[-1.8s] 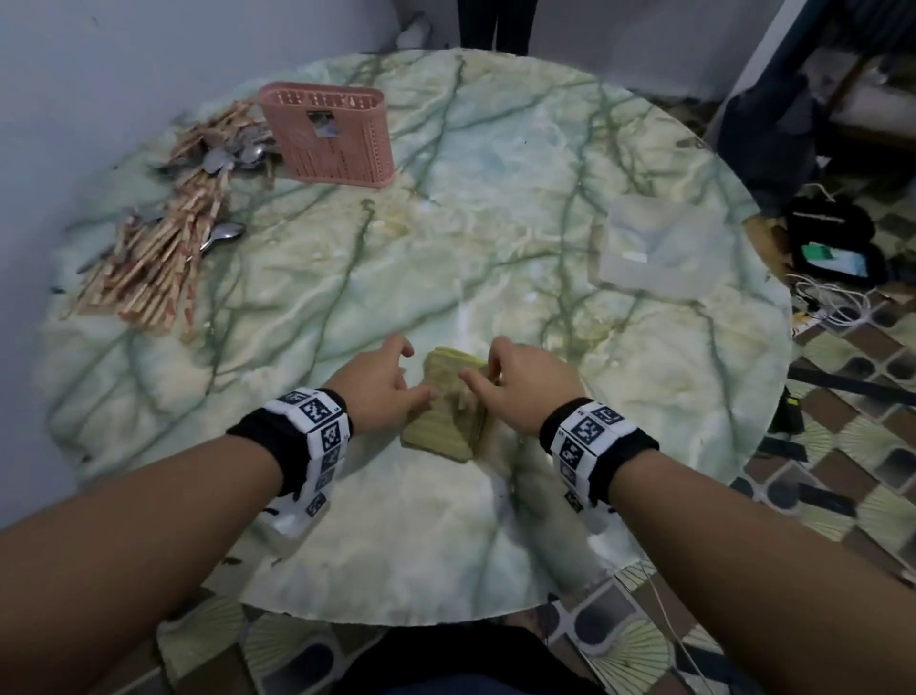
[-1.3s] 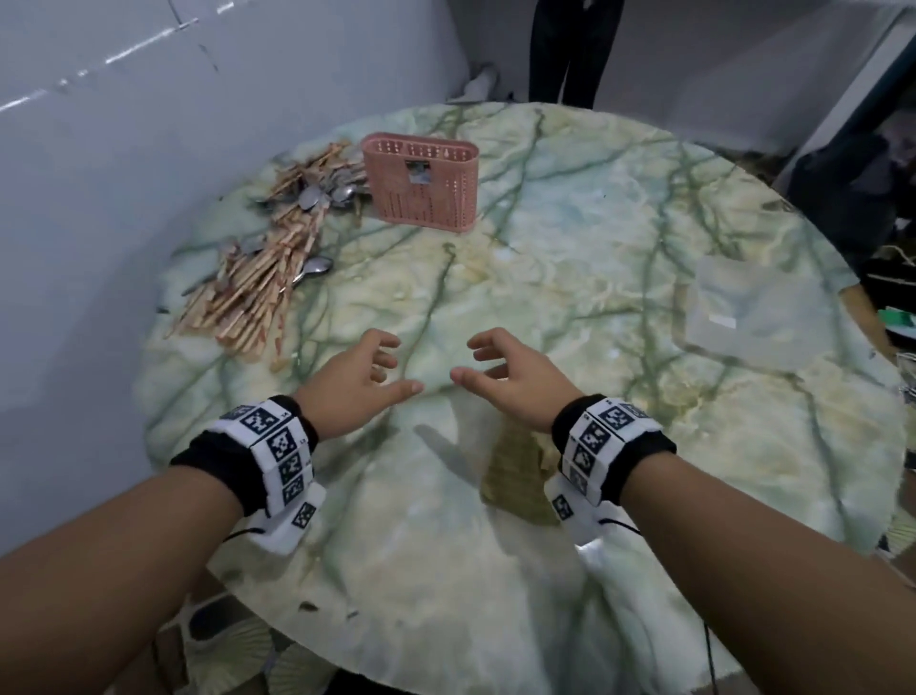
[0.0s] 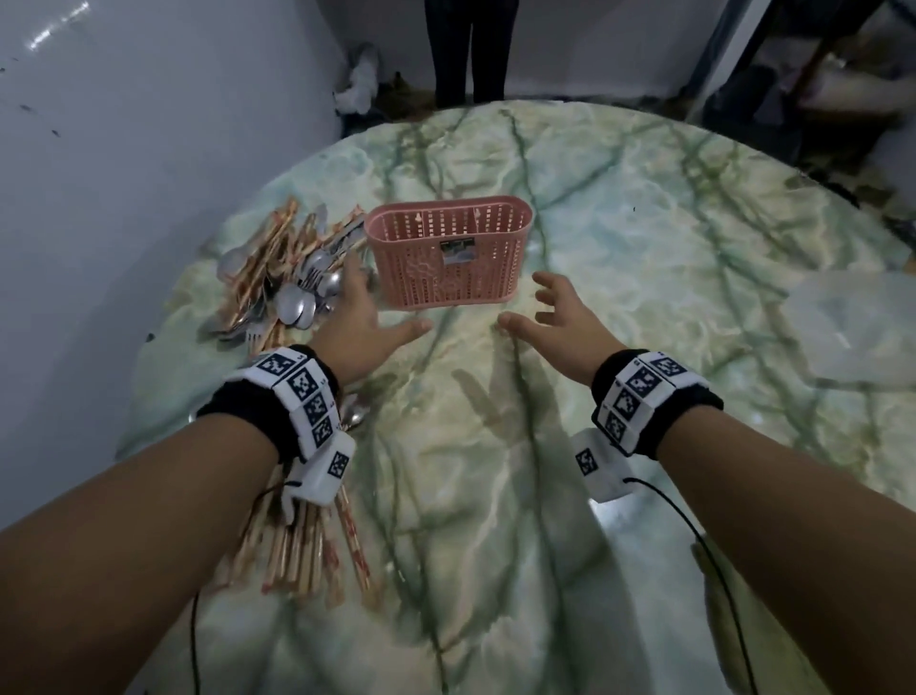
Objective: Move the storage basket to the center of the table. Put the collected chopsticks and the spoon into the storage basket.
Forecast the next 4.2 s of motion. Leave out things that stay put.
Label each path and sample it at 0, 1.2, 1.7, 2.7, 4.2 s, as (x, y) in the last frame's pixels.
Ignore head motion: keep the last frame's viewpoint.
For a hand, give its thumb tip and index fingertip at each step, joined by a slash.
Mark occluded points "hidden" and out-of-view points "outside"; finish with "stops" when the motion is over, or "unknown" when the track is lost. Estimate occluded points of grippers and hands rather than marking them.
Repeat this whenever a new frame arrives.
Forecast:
pink plastic storage basket: (449, 254) (495, 365) (513, 425) (533, 425) (533, 425)
left hand: (434, 318)/(356, 242) (438, 382)/(427, 346) (451, 454)/(440, 410) (220, 564)/(213, 572) (177, 481)/(155, 503)
right hand: (503, 314)/(536, 274) (545, 384)/(581, 354) (573, 453)/(608, 417) (309, 532)/(326, 530) (239, 449)/(256, 438)

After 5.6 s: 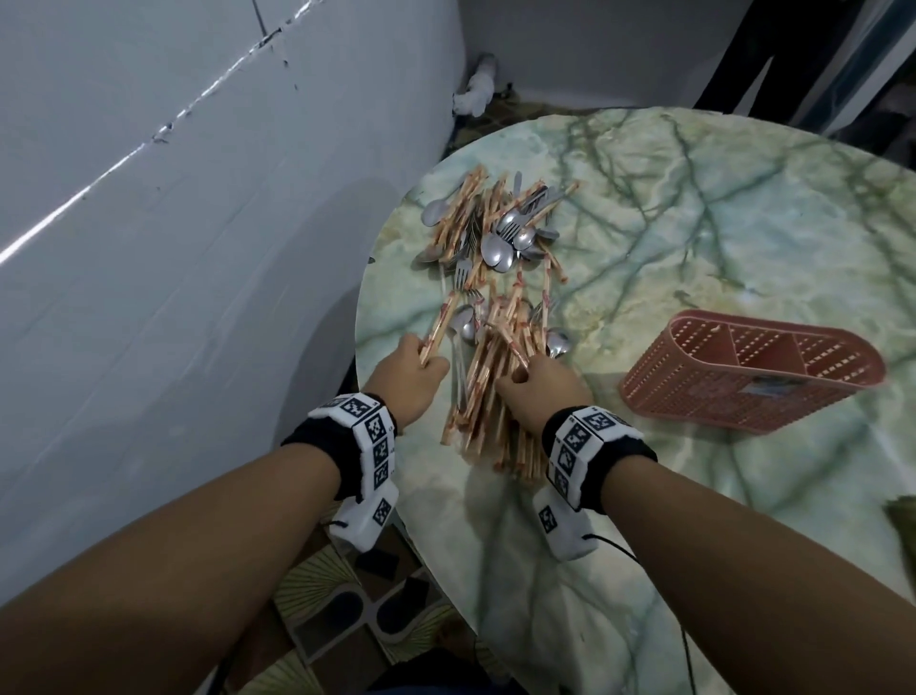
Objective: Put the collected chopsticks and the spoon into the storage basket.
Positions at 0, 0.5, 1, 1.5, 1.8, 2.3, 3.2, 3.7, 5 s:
bundle of chopsticks and spoons: (511, 344) (541, 337) (568, 330) (559, 344) (583, 331) (604, 344) (559, 356) (602, 343) (506, 342)
bundle of chopsticks with a knife: (437, 330) (462, 326) (488, 326) (503, 336) (500, 320) (527, 332) (518, 335) (528, 335) (454, 315)
left hand: (442, 355)/(429, 362) (466, 341)/(462, 355) (517, 371)/(486, 343) (496, 363)/(479, 368) (512, 355)/(491, 340) (528, 374)/(509, 327) (506, 371)/(506, 374) (524, 374)/(504, 376) (460, 336)/(455, 349)
right hand: (506, 377)/(523, 392) (531, 357)/(556, 343) (565, 341)/(568, 354) (550, 375)/(567, 384) (575, 350)/(578, 365) (584, 374)/(593, 375) (545, 387)/(553, 401) (588, 368)/(588, 367) (514, 366)/(526, 364)

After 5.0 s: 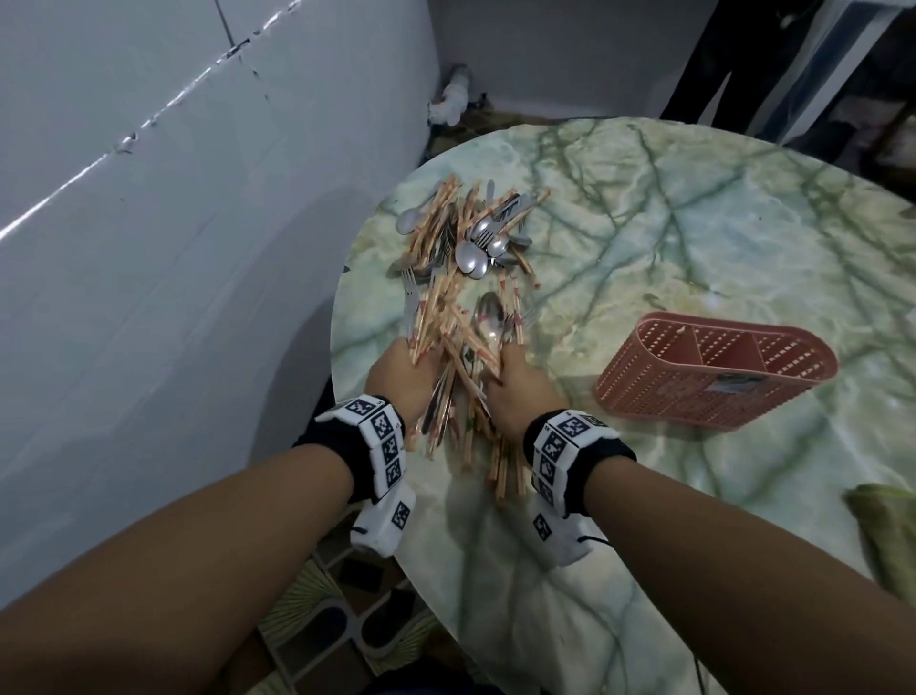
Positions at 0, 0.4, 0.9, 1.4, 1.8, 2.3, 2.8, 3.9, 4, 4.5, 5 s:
bundle of chopsticks and spoons: (479, 348) (473, 356) (459, 354) (472, 363) (489, 357) (489, 341) (473, 339) (526, 337) (538, 335) (536, 335) (550, 342)
bundle of chopsticks with a knife: (428, 322) (448, 321) (418, 324) (431, 337) (426, 339) (424, 329) (432, 341) (452, 339) (458, 343) (450, 341) (466, 324)
left hand: (434, 343)/(430, 356) (458, 356)/(446, 363) (430, 347)/(419, 360) (440, 368)/(434, 386) (440, 367)/(423, 366) (428, 362)/(425, 378) (452, 379)/(435, 377) (469, 375)/(450, 379) (463, 383)/(446, 387) (458, 365)/(447, 381) (459, 347)/(451, 363)
right hand: (488, 371)/(500, 369) (481, 391)/(490, 399) (460, 390)/(483, 392) (473, 399)/(495, 398) (493, 391)/(504, 388) (482, 369)/(500, 365) (459, 380)/(489, 368) (520, 377)/(524, 368) (530, 376)/(536, 366) (528, 371)/(531, 372) (539, 377)/(542, 373)

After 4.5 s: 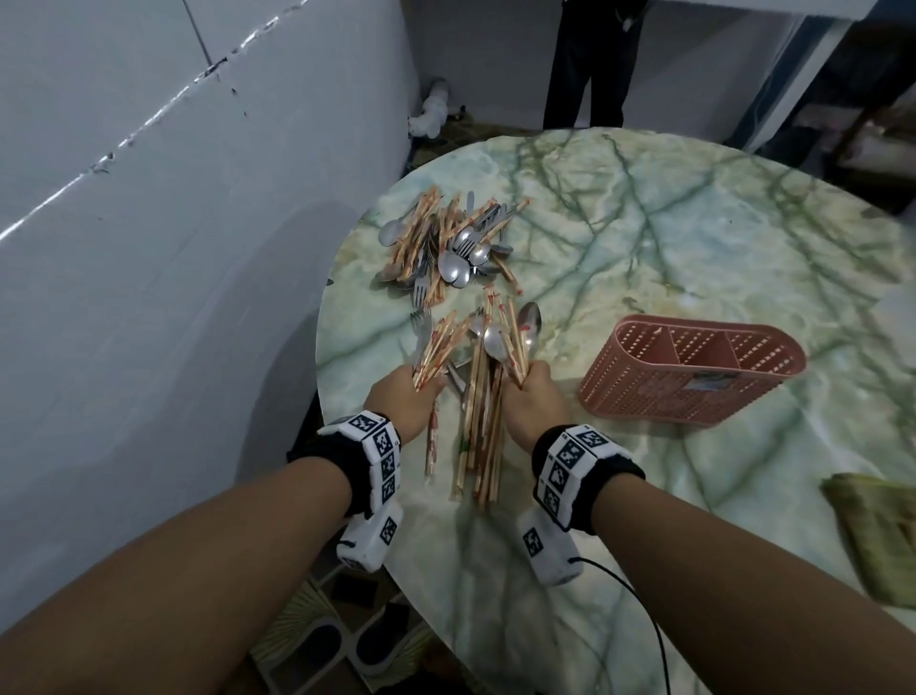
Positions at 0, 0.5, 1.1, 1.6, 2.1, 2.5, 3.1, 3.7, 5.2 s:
bundle of chopsticks and spoons: (515, 341) (526, 344) (736, 228) (792, 167) (664, 261) (681, 292) (666, 294) stops
bundle of chopsticks with a knife: (435, 350) (449, 332) (578, 269) (608, 285) (595, 294) (600, 288) (623, 240) (667, 193) (739, 274)
left hand: (443, 373)/(433, 390) (443, 355)/(436, 371) (607, 308)/(573, 326) (623, 317)/(596, 339) (612, 320)/(599, 343) (613, 318)/(598, 341) (630, 276)/(624, 290) (694, 235)/(669, 225) (724, 316)/(678, 233)
right hand: (512, 377)/(516, 378) (523, 382)/(526, 378) (670, 271)/(672, 266) (720, 220)/(728, 209) (637, 298)/(641, 295) (648, 316)/(661, 293) (665, 340)/(667, 336) (648, 363)/(682, 318) (653, 359)/(679, 315)

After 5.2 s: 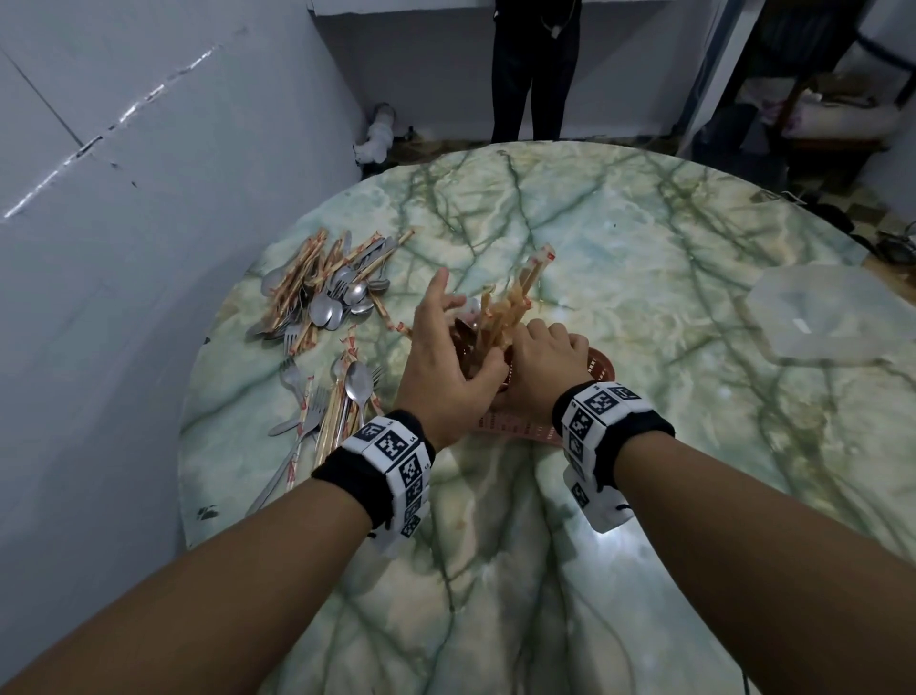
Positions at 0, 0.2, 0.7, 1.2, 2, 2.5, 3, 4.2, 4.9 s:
bundle of chopsticks with a knife: (504, 310) (518, 300) (495, 316) (478, 327) (491, 319) stops
small bunch of chopsticks, spoon and fork: hidden hidden hidden hidden hidden hidden (377, 416) (366, 379) (368, 378)
left hand: (499, 351)/(448, 275) (555, 325)/(514, 233) (494, 311)/(495, 305) (496, 386)/(410, 306) (497, 332)/(454, 307) (400, 404)/(346, 342) (290, 464)/(283, 462) (300, 441)/(288, 450) (318, 447)/(305, 459)
right hand: (476, 390)/(509, 341) (482, 375)/(503, 340) (474, 395)/(511, 344) (473, 388)/(511, 344) (480, 392)/(537, 312) (389, 472)/(403, 457) (377, 428)/(387, 417) (364, 419)/(379, 411) (353, 422)/(366, 424)

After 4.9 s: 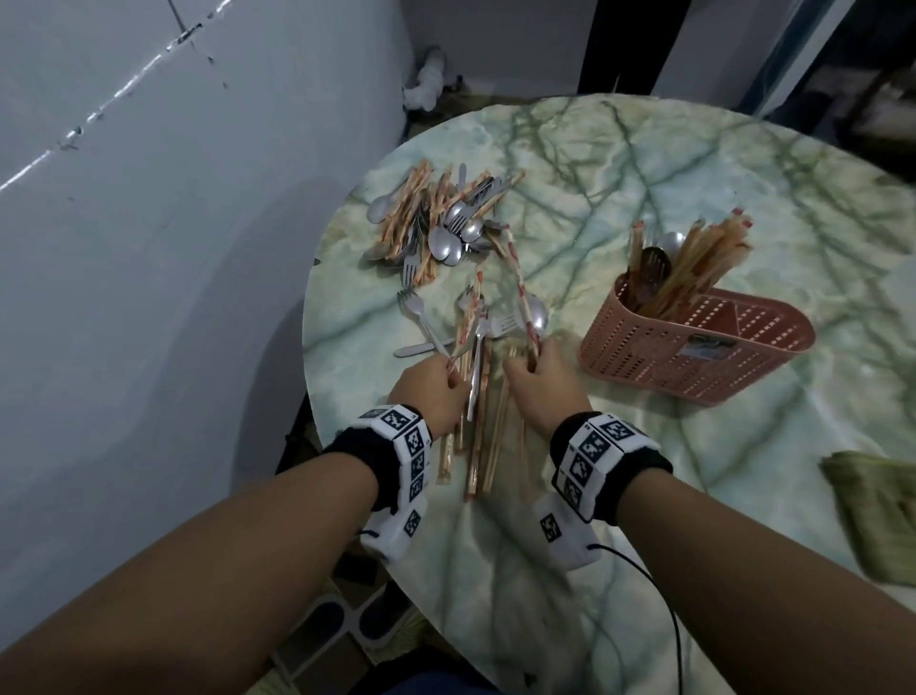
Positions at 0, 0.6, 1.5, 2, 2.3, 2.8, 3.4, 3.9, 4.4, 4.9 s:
small bunch of chopsticks, spoon and fork: (530, 312) (473, 339) (534, 300) (572, 291) (511, 324) (518, 323) (516, 320) (501, 296) (527, 278) (540, 251)
small bunch of chopsticks and fork: (432, 332) (407, 350) (414, 315) (425, 299) (424, 296) (444, 331) (426, 296) (415, 299) (436, 295) (415, 288)
left hand: (463, 381)/(451, 391) (418, 376)/(407, 373) (421, 353)/(405, 357) (431, 328)/(419, 326) (426, 329)/(417, 325) (450, 346)/(442, 345) (420, 314)/(413, 320) (427, 322)/(414, 325) (438, 324)/(427, 338) (408, 322)/(403, 318)
right hand: (512, 357)/(520, 361) (471, 374)/(487, 389) (515, 325)/(516, 332) (515, 323)/(542, 317) (480, 368)/(491, 352) (501, 386)/(534, 370) (504, 356)/(511, 365) (501, 331)/(537, 325) (521, 308)/(522, 311) (530, 286)/(549, 275)

